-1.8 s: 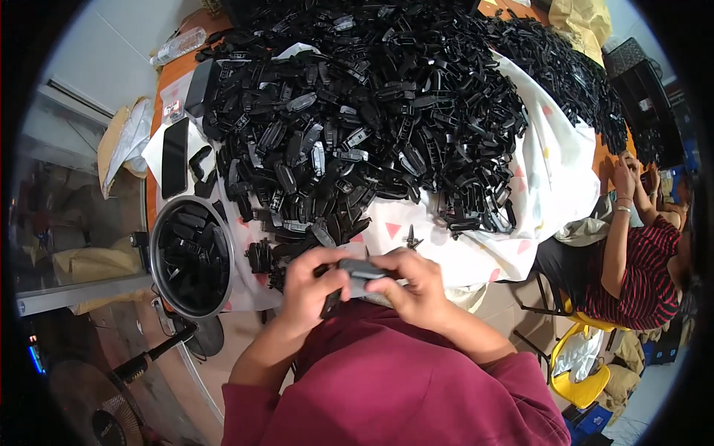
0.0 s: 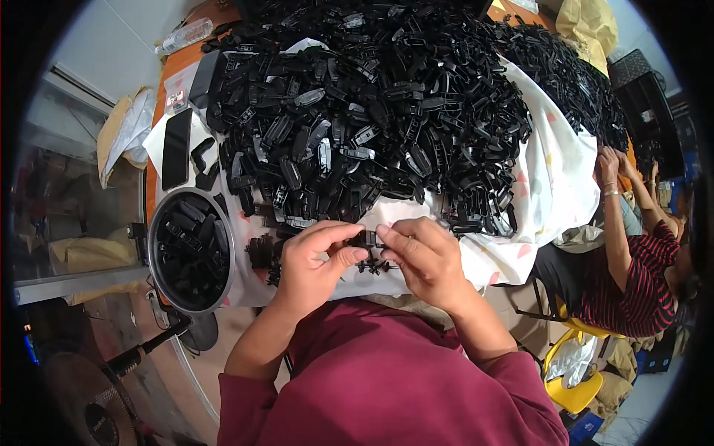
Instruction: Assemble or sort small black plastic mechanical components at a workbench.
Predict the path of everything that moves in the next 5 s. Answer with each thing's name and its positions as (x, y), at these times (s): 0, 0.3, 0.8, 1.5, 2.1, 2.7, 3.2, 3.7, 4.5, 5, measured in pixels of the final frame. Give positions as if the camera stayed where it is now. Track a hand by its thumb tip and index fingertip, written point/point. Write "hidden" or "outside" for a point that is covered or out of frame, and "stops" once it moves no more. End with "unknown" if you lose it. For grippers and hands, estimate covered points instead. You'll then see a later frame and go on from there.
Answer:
black plastic clip: (369, 240) (375, 241) (294, 243) hidden hidden hidden hidden hidden hidden hidden
black plastic clip: hidden hidden hidden (376, 228) (367, 238) (371, 243) (333, 270) hidden hidden hidden
black plastic clip: hidden hidden hidden hidden hidden hidden hidden hidden (371, 232) (376, 246)
left hand: (361, 250)/(358, 226) (378, 253)/(377, 229) (304, 240)/(302, 233) (362, 253)/(363, 234) (366, 250)/(359, 224) (368, 252)/(368, 231) (318, 254)/(321, 247) (329, 238)/(320, 233) (367, 247)/(362, 219) (366, 254)/(368, 230)
right hand: (387, 254)/(382, 227) (383, 258)/(388, 233) (369, 224)/(358, 203) (382, 213)/(377, 191) (387, 251)/(389, 223) (395, 260)/(389, 232) (366, 268)/(373, 255) (401, 208)/(404, 187) (395, 226)/(386, 223) (398, 234)/(399, 239)

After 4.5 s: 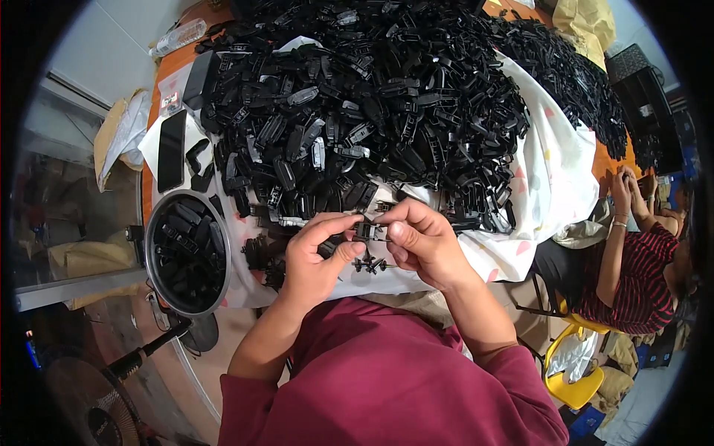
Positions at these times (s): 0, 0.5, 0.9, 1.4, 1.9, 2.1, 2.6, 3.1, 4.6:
black plastic clip: (367, 231) (372, 245) (369, 237) (298, 257) hidden hidden hidden hidden hidden
black plastic clip: hidden hidden hidden hidden (410, 230) (381, 229) (375, 248) (376, 246) hidden
left hand: (363, 246)/(357, 218) (363, 252)/(364, 228) (372, 245)/(367, 221) (298, 238)/(295, 229) (369, 245)/(367, 230) (369, 255)/(367, 227) (372, 260)/(368, 232) (376, 259)/(370, 227) (302, 239)/(295, 232)
right hand: (391, 224)/(381, 221) (394, 233)/(395, 238) (375, 245)/(385, 224) (408, 220)/(413, 202) (407, 232)/(414, 207) (412, 218)/(407, 208) (407, 233)/(396, 229) (394, 244)/(397, 247) (409, 207)/(417, 192)

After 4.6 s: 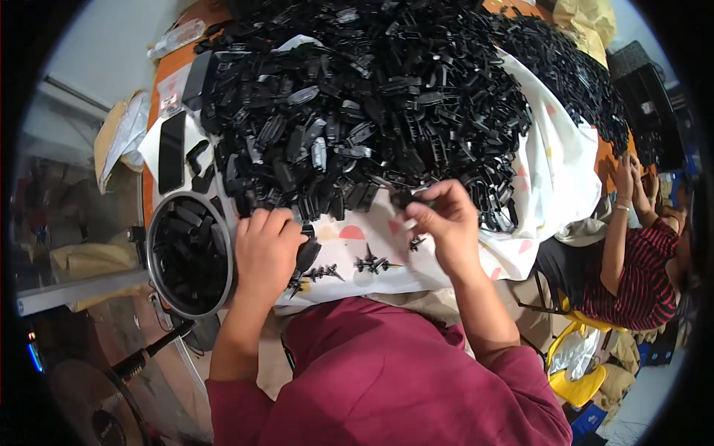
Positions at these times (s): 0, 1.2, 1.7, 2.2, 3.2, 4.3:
black plastic clip: (404, 201) (383, 241) (381, 247) (387, 244) hidden hidden
black plastic clip: hidden hidden hidden hidden (396, 214) (402, 234)
left hand: (304, 239)/(297, 232) (370, 254)/(370, 228) (368, 256)/(373, 232) (376, 245)/(385, 230) (400, 231)/(386, 223) (397, 244)/(396, 218)
right hand: (412, 206)/(420, 191) (412, 237)/(409, 238) (401, 243)/(403, 247) (388, 256)/(395, 241) (442, 177)/(435, 168) (421, 227)/(420, 232)

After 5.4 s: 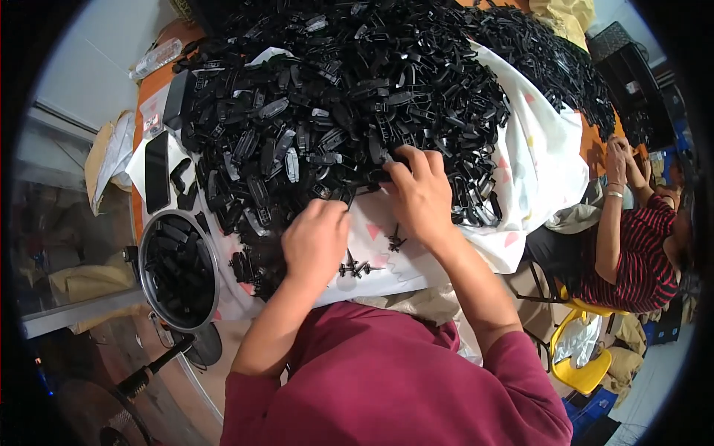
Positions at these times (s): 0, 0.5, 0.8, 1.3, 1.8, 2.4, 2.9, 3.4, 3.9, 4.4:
black plastic clip: hidden (385, 216) (377, 224) (379, 248) (367, 244) hidden hidden hidden hidden hidden
black plastic clip: hidden hidden hidden hidden hidden hidden (344, 245) (363, 229) (361, 234) (360, 236)
left hand: (342, 214)/(335, 210) (374, 233)/(356, 222) (379, 249)/(354, 236) (374, 259)/(366, 234) (350, 239)/(361, 228) (334, 218)/(329, 211) (314, 247)/(307, 241) (343, 244)/(337, 218) (364, 246)/(338, 238) (361, 252)/(346, 236)
right hand: (396, 182)/(392, 162) (400, 210)/(389, 201) (402, 221)/(391, 215) (397, 242)/(394, 242) (369, 259)/(372, 248) (387, 203)/(389, 196) (355, 234)/(354, 221) (364, 222)/(372, 221) (395, 205)/(393, 201) (387, 232)/(375, 231)

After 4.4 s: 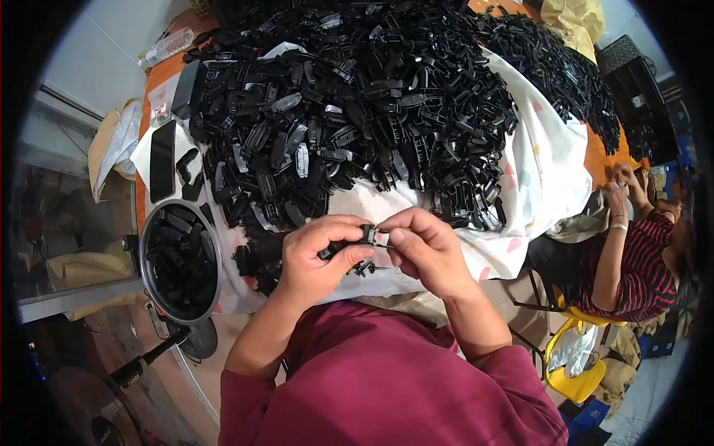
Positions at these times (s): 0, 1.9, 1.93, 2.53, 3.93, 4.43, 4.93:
round metal bowl: (181, 263) (181, 263) (181, 263) (176, 267) (456, 315) (461, 312) (481, 349)
left hand: (368, 251)/(355, 234) (258, 275)/(248, 264) (214, 266)/(204, 261) (177, 310)/(171, 306) (393, 310)/(397, 293) (393, 305)/(400, 270) (409, 345)/(407, 304)
right hand: (396, 233)/(384, 231) (362, 287)/(352, 255) (359, 285)/(350, 249) (223, 250)/(224, 237) (500, 310)/(498, 303) (499, 292)/(484, 285) (528, 300)/(512, 278)

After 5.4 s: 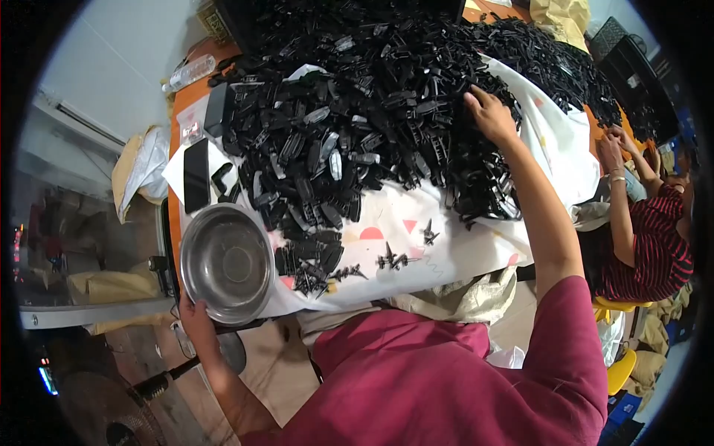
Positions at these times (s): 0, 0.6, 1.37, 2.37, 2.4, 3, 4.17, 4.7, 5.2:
black plastic clip: hidden hidden hidden (412, 215) (413, 215) (417, 236) hidden hidden hidden
black plastic clip: hidden hidden hidden hidden hidden hidden (381, 214) (408, 204) (411, 214)
black plastic buckle frame: hidden hidden hidden hidden hidden hidden (445, 167) (432, 194) (427, 214)
left hand: (195, 300)/(183, 288) (360, 158)/(341, 135) (372, 237)/(376, 230) (407, 229)/(403, 207) (407, 230)/(405, 208) (415, 246)/(414, 225) (399, 217)/(387, 206) (413, 216)/(408, 194) (412, 225)/(409, 203)
right hand: (466, 95)/(474, 85) (425, 146)/(428, 124) (452, 235)/(448, 216) (430, 241)/(420, 215) (430, 238)/(423, 213) (439, 251)/(431, 227) (440, 175)/(449, 152) (449, 186)/(446, 184) (432, 210)/(437, 214)

